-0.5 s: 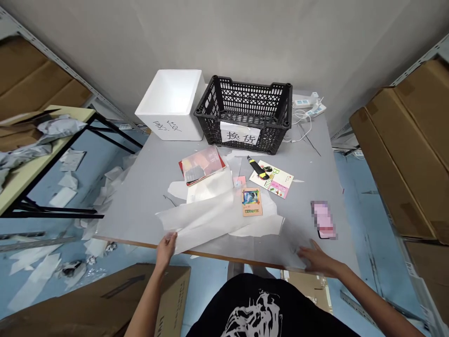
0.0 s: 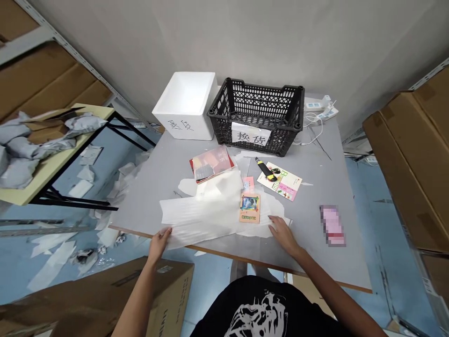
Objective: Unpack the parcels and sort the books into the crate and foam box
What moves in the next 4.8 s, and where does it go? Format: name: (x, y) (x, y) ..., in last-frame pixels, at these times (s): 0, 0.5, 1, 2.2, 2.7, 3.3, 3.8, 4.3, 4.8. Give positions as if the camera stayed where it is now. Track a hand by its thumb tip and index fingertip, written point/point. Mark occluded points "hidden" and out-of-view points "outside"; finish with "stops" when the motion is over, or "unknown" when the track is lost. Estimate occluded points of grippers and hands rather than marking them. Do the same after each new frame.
red paperback book: (212, 165) (212, 165) (212, 165) (209, 161) (208, 160) (191, 149) (187, 166) (184, 174) (184, 174)
small orange book: (250, 208) (239, 217) (254, 213) (291, 177) stops
white foam sheet: (217, 178) (217, 178) (217, 178) hidden (223, 174) (223, 164) (223, 160) (216, 150) (250, 133)
left hand: (172, 228)/(172, 231) (158, 227)/(156, 232) unknown
right hand: (272, 226)/(268, 219) (239, 215)/(243, 203) (258, 203)/(262, 204) unknown

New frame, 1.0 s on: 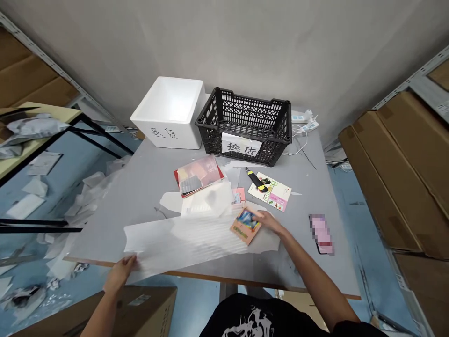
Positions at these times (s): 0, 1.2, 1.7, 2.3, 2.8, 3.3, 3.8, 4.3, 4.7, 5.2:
red paperback book: (199, 176) (197, 173) (196, 173) (178, 162) (173, 181) (173, 189) stops
small orange book: (246, 226) (281, 187) stops
white foam sheet: (206, 190) hidden (213, 187) (213, 176) (213, 173) (205, 162) (243, 147) (183, 240) (193, 239) (196, 240)

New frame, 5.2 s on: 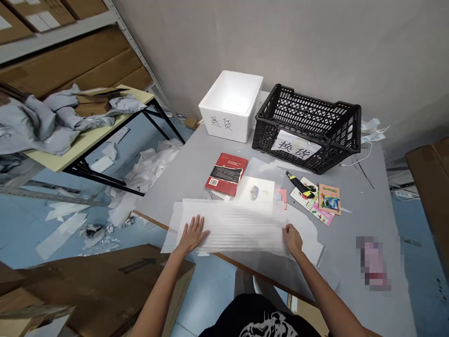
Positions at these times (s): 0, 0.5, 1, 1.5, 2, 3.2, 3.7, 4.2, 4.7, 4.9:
white foam sheet: (228, 230) (228, 230) (238, 237) (279, 232) (269, 231) (265, 223) stops
white foam sheet: (235, 226) (236, 230) (243, 232) (287, 225) (275, 228) (267, 223) stops
white foam sheet: (260, 183) (260, 183) (260, 183) (267, 178) (264, 176) (271, 229) (258, 237) (270, 230) stops
left hand: (207, 232)/(204, 218) (210, 233)/(208, 218) (207, 228)/(201, 214) (240, 195)/(240, 187) (241, 175)/(241, 177) (270, 244)/(277, 241) (271, 244)/(280, 238) (244, 233)/(244, 221) (216, 212)/(208, 204) (217, 209)/(206, 202)
right hand: (286, 229)/(285, 230) (283, 229)/(287, 227) (291, 234)/(291, 234) (335, 236)/(333, 234) (324, 244)/(324, 249) (310, 255)/(308, 241) (305, 267)/(300, 246) (308, 242)/(310, 248) (310, 236)/(309, 237) (306, 235)/(316, 234)

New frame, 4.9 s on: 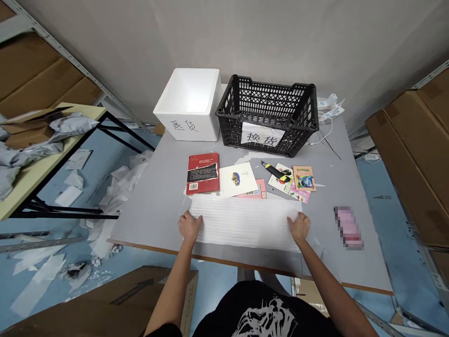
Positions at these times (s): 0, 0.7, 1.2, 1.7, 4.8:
white foam sheet: (244, 222) (246, 223) (238, 232) (190, 291) (160, 198)
white foam sheet: (245, 222) (247, 223) (239, 231) (190, 290) (161, 197)
white foam sheet: (246, 223) (247, 224) (240, 230) (195, 286) (163, 197)
left hand: (199, 216)/(187, 212) (205, 217)/(204, 215) (179, 241)/(177, 239) (111, 290)/(110, 292) (141, 213)/(138, 212)
right hand: (289, 218)/(298, 215) (289, 223)/(291, 222) (298, 221)/(297, 216) (268, 274)/(262, 280) (186, 155)/(187, 148)

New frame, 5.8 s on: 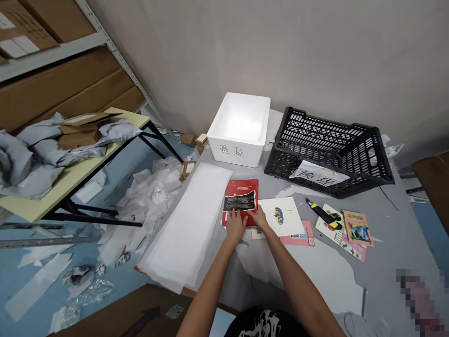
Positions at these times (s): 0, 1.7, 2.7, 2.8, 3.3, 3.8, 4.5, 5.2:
red paperback book: (240, 202) (382, 295) (371, 304) (369, 303) (358, 279) (379, 288) (374, 292) (374, 283)
right hand: (249, 211)/(252, 207) (404, 293)/(385, 273) (409, 263)/(400, 266) (410, 264)/(399, 264) (417, 265)/(395, 265) (399, 256)/(385, 255) (374, 248)/(366, 253) (411, 258)/(390, 257)

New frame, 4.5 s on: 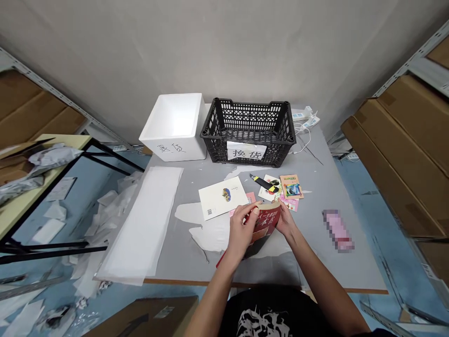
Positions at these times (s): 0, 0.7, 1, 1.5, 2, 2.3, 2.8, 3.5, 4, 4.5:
red paperback book: (261, 227) (255, 219) (253, 222) (250, 218) (260, 221) (259, 221) (256, 227) (262, 232) (263, 224) (265, 230)
left hand: (259, 209)/(261, 203) (235, 202)/(233, 204) (231, 197)/(229, 201) (224, 192)/(227, 197) (244, 191)/(241, 184) (261, 208)/(253, 212) (237, 206)/(235, 214) (244, 206)/(239, 216) (238, 201)/(238, 210) (262, 195)/(259, 202)
right hand: (276, 198)/(274, 203) (276, 194)/(271, 199) (272, 196)/(263, 198) (268, 216)/(264, 221) (266, 215)/(266, 218) (261, 220)/(263, 217) (277, 221)/(271, 217) (281, 213)/(276, 214) (287, 220)/(278, 216) (285, 218)/(281, 223)

